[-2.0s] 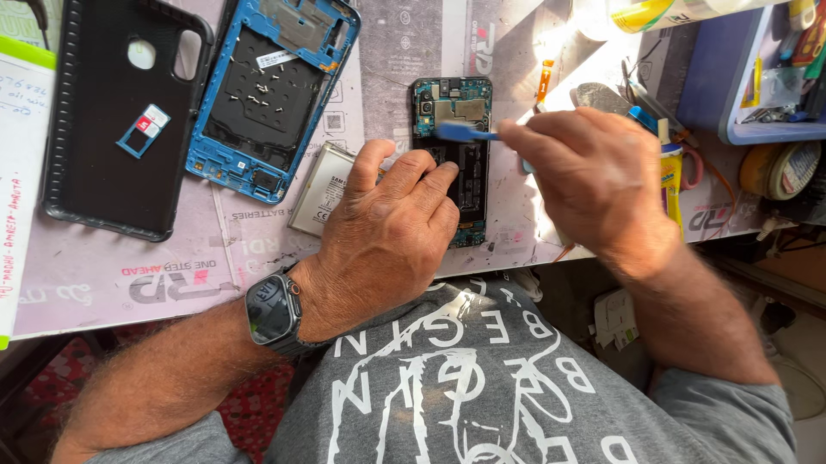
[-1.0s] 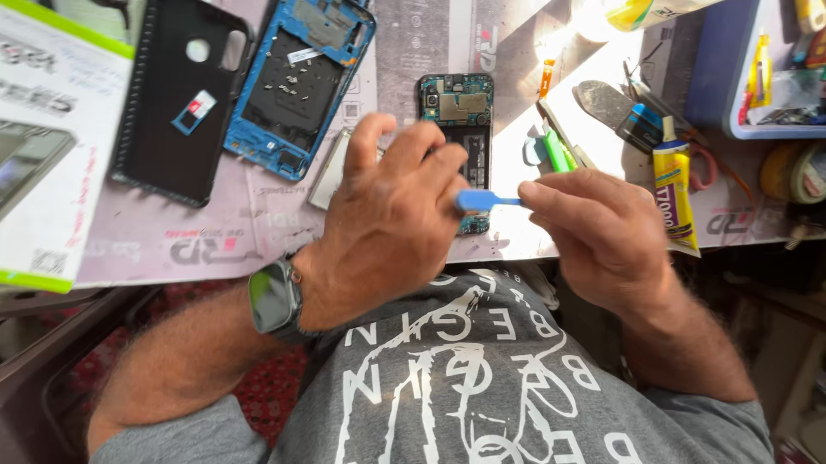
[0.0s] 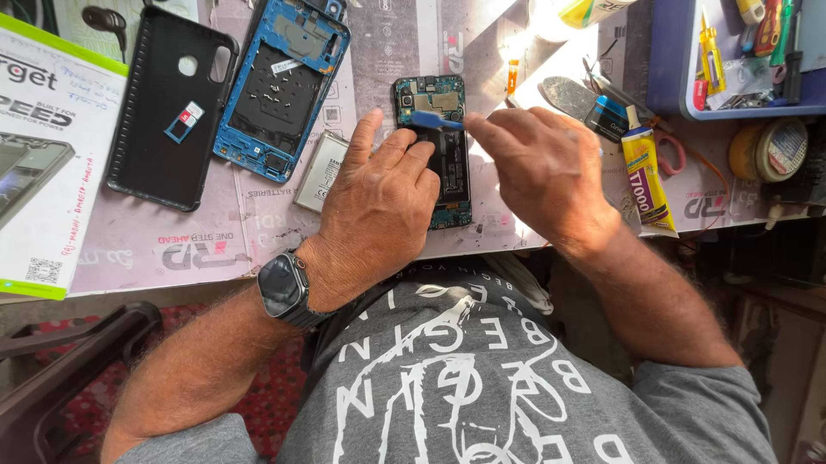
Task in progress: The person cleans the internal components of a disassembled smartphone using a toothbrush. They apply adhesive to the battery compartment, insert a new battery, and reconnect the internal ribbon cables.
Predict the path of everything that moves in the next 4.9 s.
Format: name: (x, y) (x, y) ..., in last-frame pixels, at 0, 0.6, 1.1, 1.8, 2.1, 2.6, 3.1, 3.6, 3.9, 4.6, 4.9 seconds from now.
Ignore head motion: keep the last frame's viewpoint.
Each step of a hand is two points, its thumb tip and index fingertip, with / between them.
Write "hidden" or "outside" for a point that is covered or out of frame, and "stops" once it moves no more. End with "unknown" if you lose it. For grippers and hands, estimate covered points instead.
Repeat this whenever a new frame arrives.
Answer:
blue toothbrush: (457, 125) (470, 124) (662, 73) outside outside (526, 149) (478, 145) (473, 150) (454, 148) (456, 146) (439, 148)
opened phone with exposed circuit board: (439, 152) (434, 148) (472, 161) (472, 161) (472, 161) (472, 161) (426, 160) stops
left hand: (427, 190)/(423, 180) (425, 187)/(419, 185) (455, 142)/(462, 125) outside outside (428, 205)/(428, 196) (429, 216)/(421, 209) (427, 226)/(422, 219) stops
right hand: (501, 141)/(476, 120) (504, 140)/(482, 120) (641, 118)/(669, 63) outside outside (551, 170)/(551, 149) (509, 161)/(484, 134) (505, 167)/(481, 142) (497, 171)/(472, 147) (487, 160)/(460, 139) (486, 164)/(459, 146)

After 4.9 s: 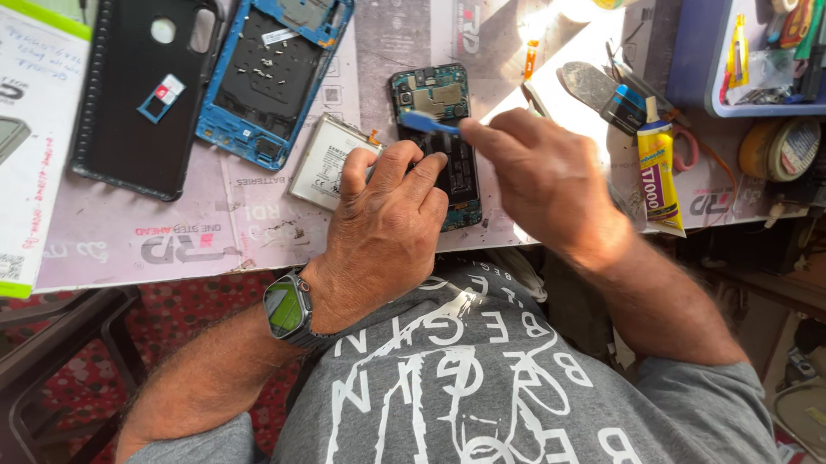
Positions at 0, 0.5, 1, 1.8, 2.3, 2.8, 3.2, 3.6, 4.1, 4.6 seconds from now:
blue toothbrush: (450, 130) (446, 131) (467, 129) (484, 130) (474, 127) (468, 133) (467, 130) (463, 135) (464, 134) (481, 132)
right hand: (499, 149)/(472, 129) (502, 152)/(469, 128) (506, 147)/(482, 125) (510, 148)/(490, 121) (502, 144)/(478, 121) (505, 151)/(479, 129) (509, 150)/(484, 126) (507, 154)/(484, 135) (499, 152)/(481, 133) (515, 151)/(495, 132)

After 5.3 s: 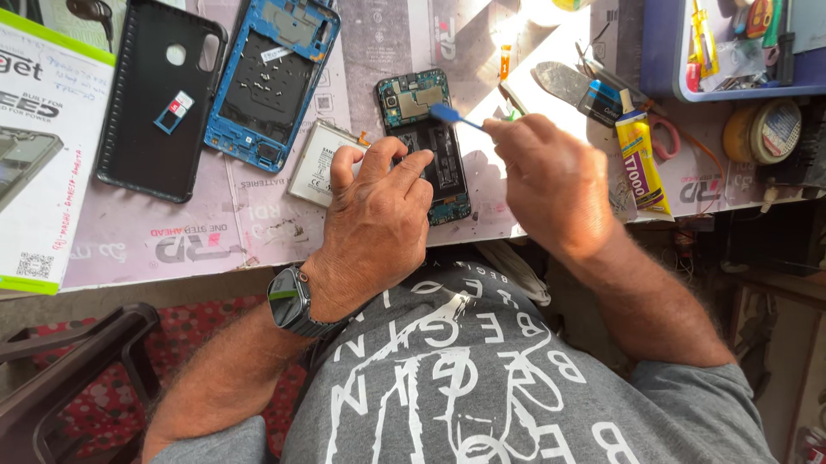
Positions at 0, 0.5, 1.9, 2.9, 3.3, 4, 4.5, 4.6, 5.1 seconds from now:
blue toothbrush: (475, 125) (465, 123) (455, 130) (445, 128) (443, 130) (439, 126) (478, 201) (490, 202) (494, 198)
left hand: (418, 211)/(418, 198) (416, 211)/(418, 200) (417, 208)/(417, 199) (417, 209)/(417, 200) (416, 208)/(418, 199) (412, 201)/(412, 194) (404, 200)/(406, 194) stops
right hand: (502, 143)/(486, 127) (497, 141)/(480, 127) (491, 146)/(470, 129) (480, 149)/(461, 127) (480, 150)/(460, 135) (479, 147)/(463, 132) (508, 211)/(497, 203) (514, 206)/(500, 196) (517, 201)/(510, 195)

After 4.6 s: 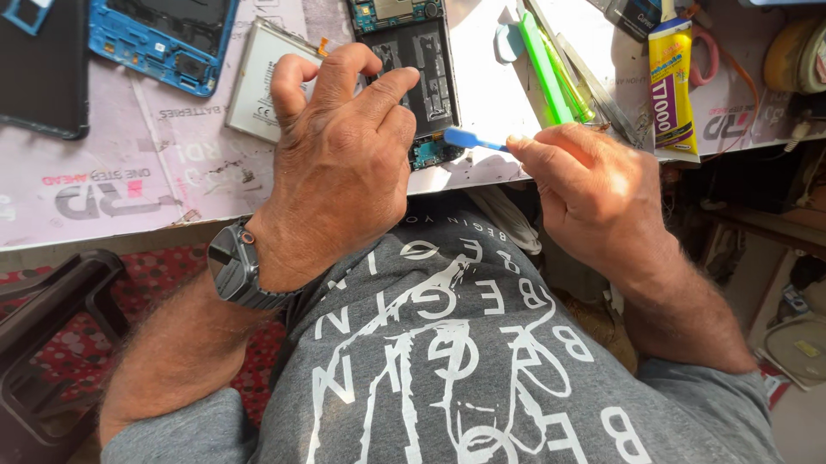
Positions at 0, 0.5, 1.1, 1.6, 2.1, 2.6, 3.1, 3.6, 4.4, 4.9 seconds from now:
blue toothbrush: (496, 146) (500, 138) (481, 142) (480, 137) (492, 136) (605, 98) (603, 43) (618, 47) stops
long orange ribbon cable: hidden hidden hidden hidden hidden hidden (381, 120) (434, 62) (464, 70) (450, 47)
left hand: (385, 142)/(388, 134) (385, 136)/(387, 134) (387, 136)/(389, 133) (389, 135)/(389, 132) (398, 134)/(390, 133) (385, 94)/(392, 88) (399, 19)/(410, 17) outside/(400, 11) (368, 131)/(346, 89) (355, 153)/(318, 94)
right hand: (524, 150)/(508, 138) (528, 145)/(520, 137) (537, 152)/(513, 145) (529, 140)/(503, 132) (540, 142)/(522, 136) (615, 119)/(619, 90) (599, 46)/(617, 12) (413, 112)/(469, 89) (478, 84)/(477, 75) (474, 86)/(486, 69)

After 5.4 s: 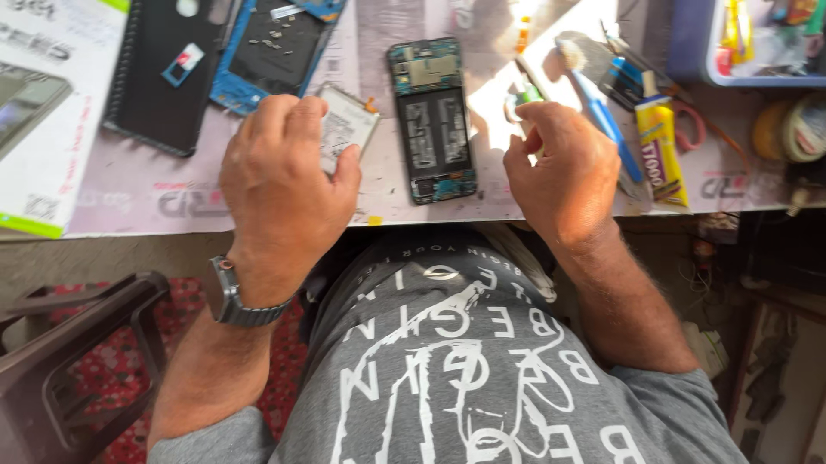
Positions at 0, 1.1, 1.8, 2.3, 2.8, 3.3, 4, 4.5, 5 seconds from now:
silver phone battery: (345, 126) (341, 129) (342, 128) (332, 158) (332, 133) stops
yellow T7000 glue tube: (659, 146) (652, 122) (641, 128) (567, 171) (500, 188) (457, 204) (559, 166) (560, 146) (552, 163)
left hand: (352, 149)/(323, 106) (353, 147)/(312, 110) (360, 148)/(319, 92) (283, 160)/(362, 121) (312, 141)/(314, 163) (376, 205)/(367, 148) (526, 133)/(517, 124) (555, 112)/(524, 106) (410, 202)/(413, 142)
right hand: (514, 137)/(519, 111) (634, 141)/(662, 124) (623, 148)/(638, 131) (613, 177)/(534, 147) (524, 215)/(487, 157) (485, 234)/(453, 190) (584, 204)/(540, 156) (551, 192)/(564, 134) (554, 209)/(562, 148)

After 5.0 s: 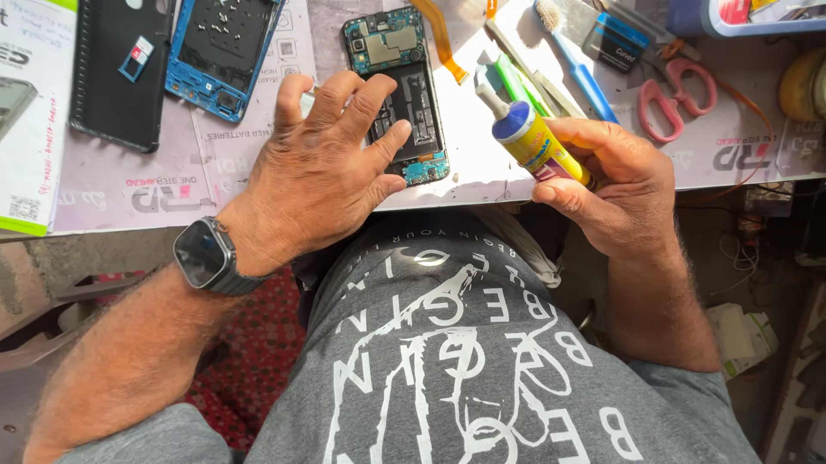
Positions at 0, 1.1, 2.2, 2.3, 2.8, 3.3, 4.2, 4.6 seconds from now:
silver phone battery: (307, 106) (307, 106) (336, 153) (358, 159) (389, 114) (459, 115) (420, 127) (416, 123)
yellow T7000 glue tube: (537, 146) (425, 135) (636, 89) stops
left hand: (400, 191)/(399, 130) (392, 201)/(389, 139) (323, 144)/(333, 132) (336, 143)/(344, 125) (402, 152)/(394, 105) (387, 158)/(369, 122) (404, 175)/(383, 120) (404, 181)/(392, 133)
right hand: (546, 195)/(555, 130) (445, 171)/(447, 131) (463, 184)/(469, 145) (421, 207)/(411, 167) (405, 177)/(422, 152) (473, 112)/(487, 83) (440, 118)/(458, 84) (444, 110)/(460, 79)

